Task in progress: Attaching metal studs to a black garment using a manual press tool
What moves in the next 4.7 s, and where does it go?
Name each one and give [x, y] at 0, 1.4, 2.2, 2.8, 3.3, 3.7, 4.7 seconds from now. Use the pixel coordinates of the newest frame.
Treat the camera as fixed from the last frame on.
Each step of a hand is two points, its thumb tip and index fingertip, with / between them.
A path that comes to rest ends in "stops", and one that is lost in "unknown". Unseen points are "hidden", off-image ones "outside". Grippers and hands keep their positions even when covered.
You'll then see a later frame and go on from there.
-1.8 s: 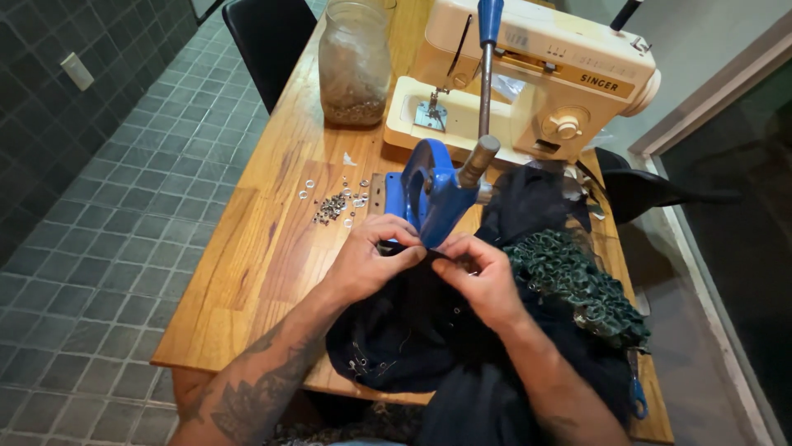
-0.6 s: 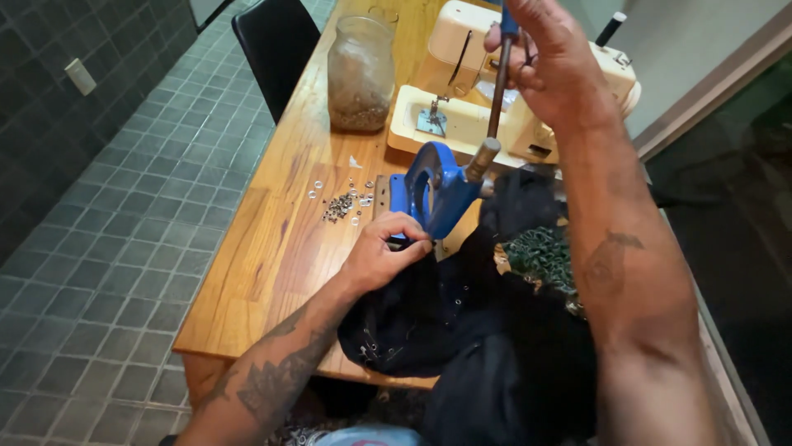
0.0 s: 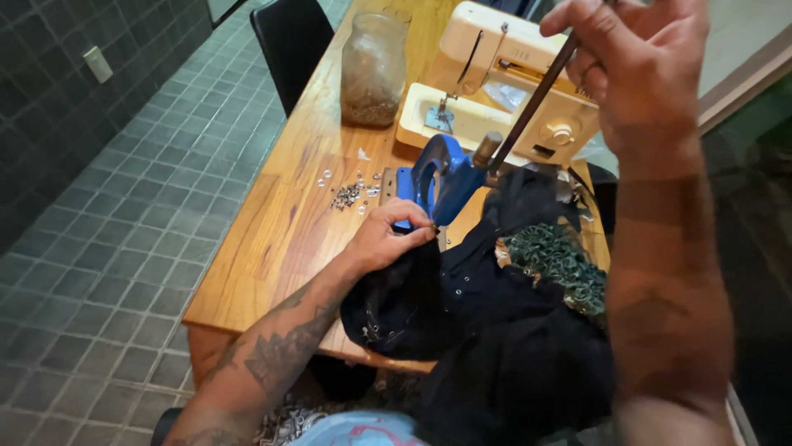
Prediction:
black garment: [476, 310] [461, 312] [441, 313] [443, 312] [447, 312] [457, 310] [451, 306]
press lever with blue grip: [548, 82] [588, 169] [566, 251] [560, 247] [571, 237] [532, 56] [491, 90]
right hand: [580, 0]/outside [571, 158]/[631, 126] [545, 245]/[595, 250] [542, 247]/[591, 250] [554, 220]/[602, 222] [537, 58]/[554, 21] [449, 204]/[449, 198]

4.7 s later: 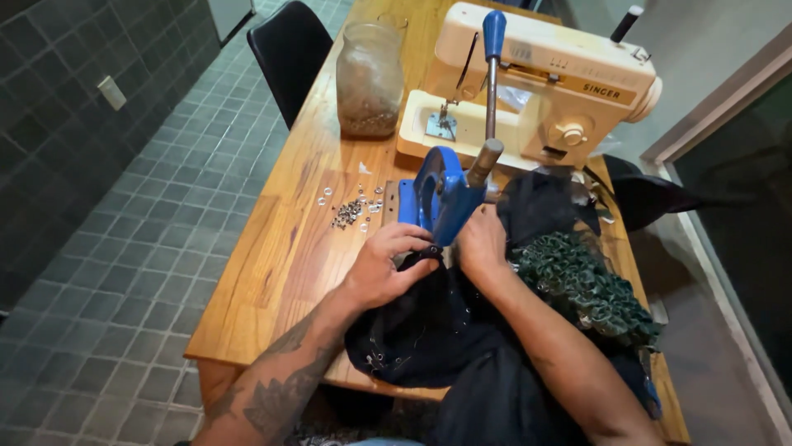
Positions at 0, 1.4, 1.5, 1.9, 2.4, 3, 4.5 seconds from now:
black garment: [464, 334] [477, 332] [476, 330] [481, 335] [488, 344] [499, 365] [471, 339]
left hand: [437, 261]/[433, 252] [442, 253]/[443, 243] [439, 250]/[443, 243] [439, 250]/[438, 242] [436, 257]/[433, 252] [403, 320]/[403, 315] [384, 305]/[382, 300]
right hand: [459, 218]/[459, 211] [446, 254]/[451, 252] [444, 254]/[448, 252] [441, 253]/[448, 245] [439, 270]/[439, 254] [457, 332]/[454, 319] [440, 300]/[435, 278]

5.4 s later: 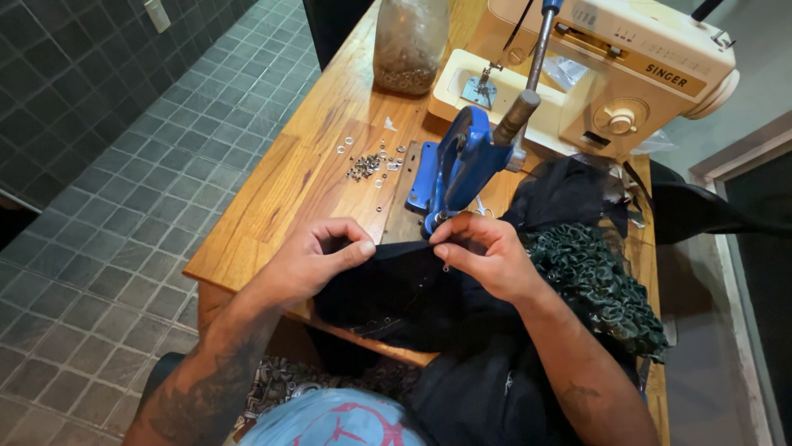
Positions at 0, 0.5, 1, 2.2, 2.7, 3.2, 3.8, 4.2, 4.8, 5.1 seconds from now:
black garment: [464, 312] [463, 315] [451, 319] [458, 343] [448, 328] [480, 300] [490, 295] [499, 299] [509, 295] [505, 295]
left hand: [372, 252]/[370, 257] [376, 247]/[374, 252] [373, 242]/[373, 251] [407, 286]/[410, 280] [392, 276]/[384, 258] [365, 214]/[369, 202] [350, 154]/[353, 153] [417, 182]/[420, 176] [448, 210]/[448, 203] [446, 206]/[446, 202]
right hand: [439, 251]/[437, 239] [448, 247]/[443, 237] [448, 255]/[445, 247] [404, 298]/[396, 255] [400, 281]/[404, 262] [380, 288]/[381, 276] stops

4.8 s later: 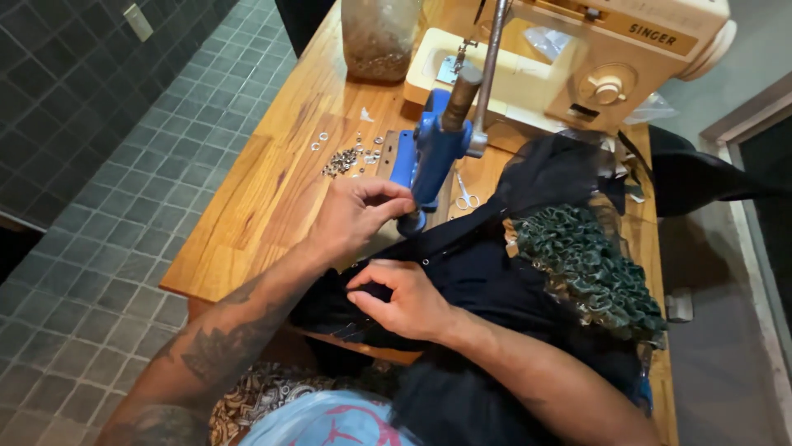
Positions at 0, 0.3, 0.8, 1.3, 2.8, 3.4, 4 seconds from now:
black garment: [483, 291] [480, 291] [481, 292] [480, 294] [462, 304] [433, 326] [447, 303]
left hand: [415, 205]/[415, 198] [413, 201]/[412, 196] [417, 201]/[417, 199] [417, 204]/[420, 197] [369, 287]/[367, 263] [378, 269]/[372, 245] [413, 210]/[409, 201]
right hand: [351, 294]/[347, 288] [351, 294]/[349, 286] [350, 296]/[347, 287] [351, 296]/[346, 286] [364, 279]/[365, 271] [387, 264]/[385, 255] [425, 214]/[427, 215]

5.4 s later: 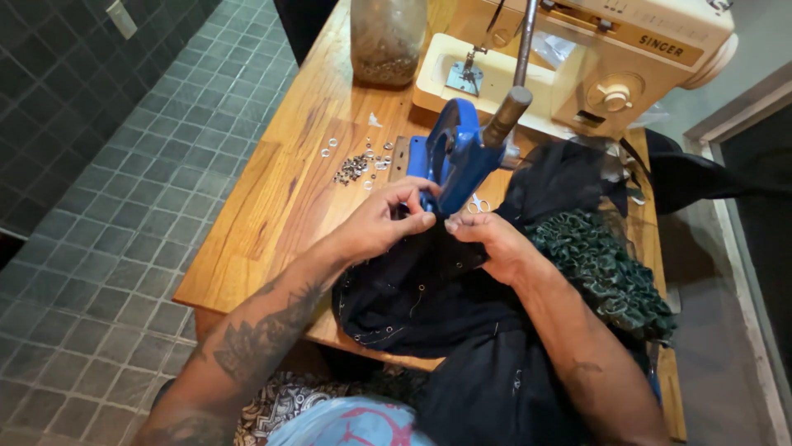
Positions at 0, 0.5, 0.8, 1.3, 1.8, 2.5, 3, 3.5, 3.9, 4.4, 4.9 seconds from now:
small silver scissors: [476, 203] [476, 203] hidden hidden hidden [513, 145] [475, 240] [457, 238] [458, 238] [459, 231] [461, 228]
right hand: [448, 229]/[451, 232] [452, 229]/[454, 235] [459, 175]/[475, 184] [478, 180]/[491, 188] [475, 169]/[478, 169] [515, 141]/[523, 124] [487, 248]/[472, 223] [465, 239]/[447, 220] [464, 235]/[450, 218] [465, 225]/[449, 213] [472, 227]/[457, 213]

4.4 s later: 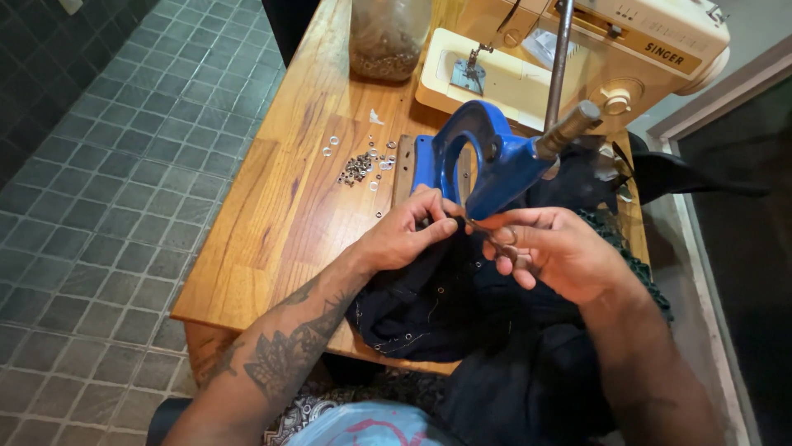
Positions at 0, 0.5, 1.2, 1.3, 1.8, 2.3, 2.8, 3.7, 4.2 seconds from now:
small silver scissors: [495, 243] [494, 238] [486, 245] [485, 243] [486, 242] [480, 246] [469, 246] [472, 233] hidden
right hand: [501, 237]/[481, 224] [505, 237]/[487, 223] [503, 250]/[482, 232] [502, 250]/[481, 230] [504, 248]/[484, 228] [491, 258]/[476, 231] [475, 275]/[484, 236] [485, 253]/[472, 234] [464, 231]/[465, 223]

